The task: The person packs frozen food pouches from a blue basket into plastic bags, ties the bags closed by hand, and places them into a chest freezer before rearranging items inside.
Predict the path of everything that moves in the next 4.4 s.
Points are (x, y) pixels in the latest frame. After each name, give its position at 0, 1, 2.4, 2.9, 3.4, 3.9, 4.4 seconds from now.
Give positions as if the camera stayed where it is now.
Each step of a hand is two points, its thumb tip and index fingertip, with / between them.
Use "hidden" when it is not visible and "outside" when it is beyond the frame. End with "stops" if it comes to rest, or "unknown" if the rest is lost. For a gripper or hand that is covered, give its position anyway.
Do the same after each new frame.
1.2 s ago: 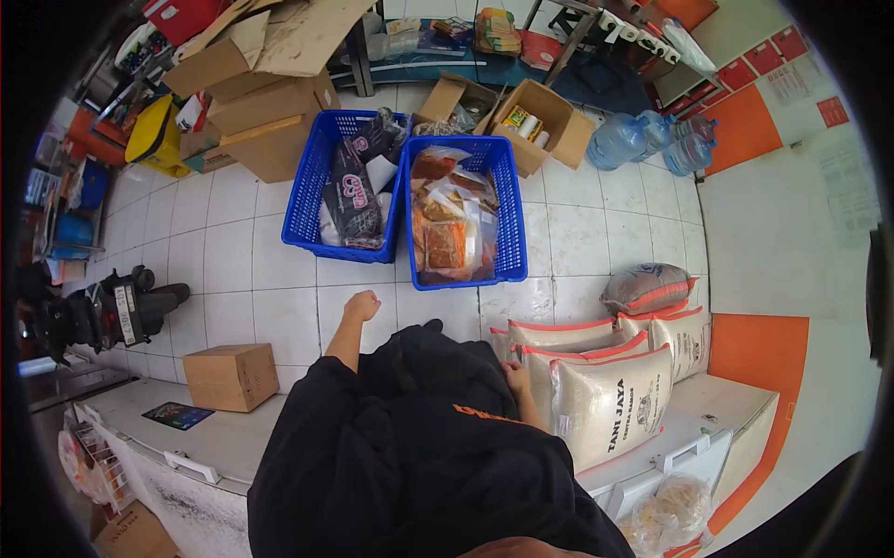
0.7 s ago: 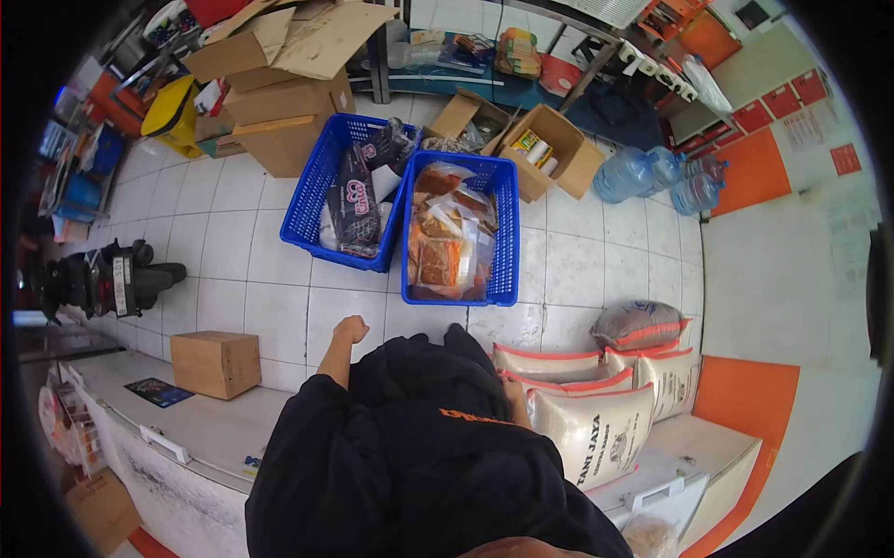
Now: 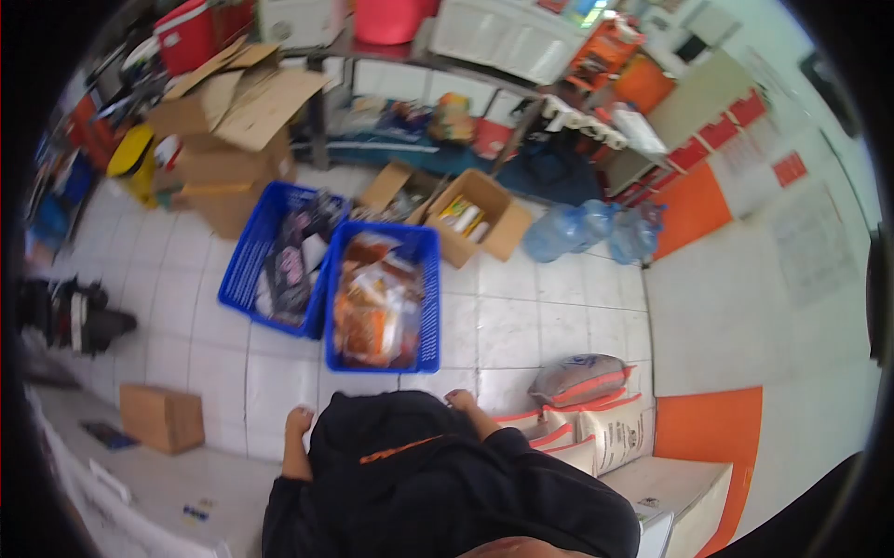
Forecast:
left hand: (314, 411)/(308, 411) (279, 371)/(277, 373) (208, 345)/(204, 350) (229, 340)/(226, 341) (254, 345)/(251, 346) (326, 310)/(323, 311) (313, 352)/(309, 351)
right hand: (443, 396)/(446, 397) (421, 394)/(421, 391) (357, 325)/(371, 324) (467, 178)/(501, 175) (334, 368)/(344, 364) (372, 357)/(375, 360) (399, 389)/(397, 392)

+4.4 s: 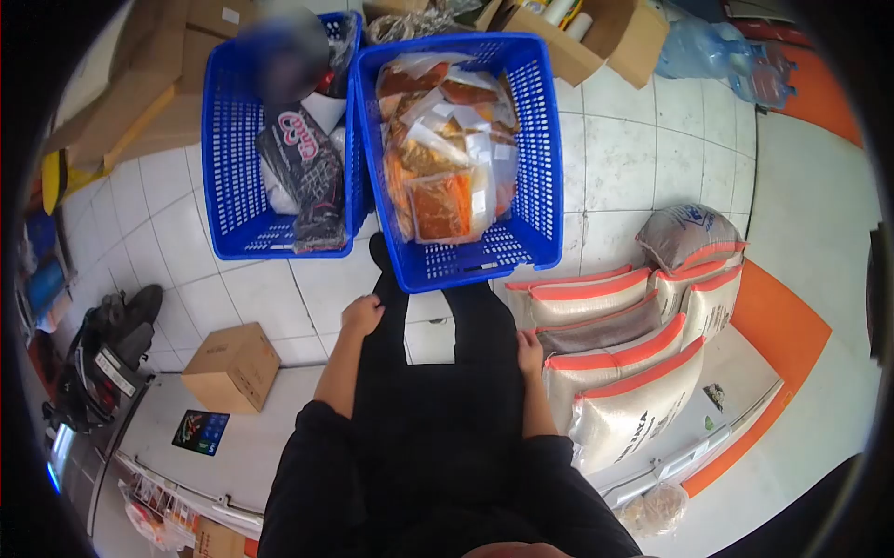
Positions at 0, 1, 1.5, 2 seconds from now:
clear pouch of orange-brown frozen food: (443, 208) (443, 208) (453, 228) (460, 251)
left hand: (383, 308)/(377, 303) (432, 206)/(429, 178) (431, 237)/(432, 224) (431, 255)/(431, 249)
right hand: (520, 331)/(517, 330) (508, 246)/(506, 242) (473, 179)/(477, 170) (476, 238)/(479, 235)

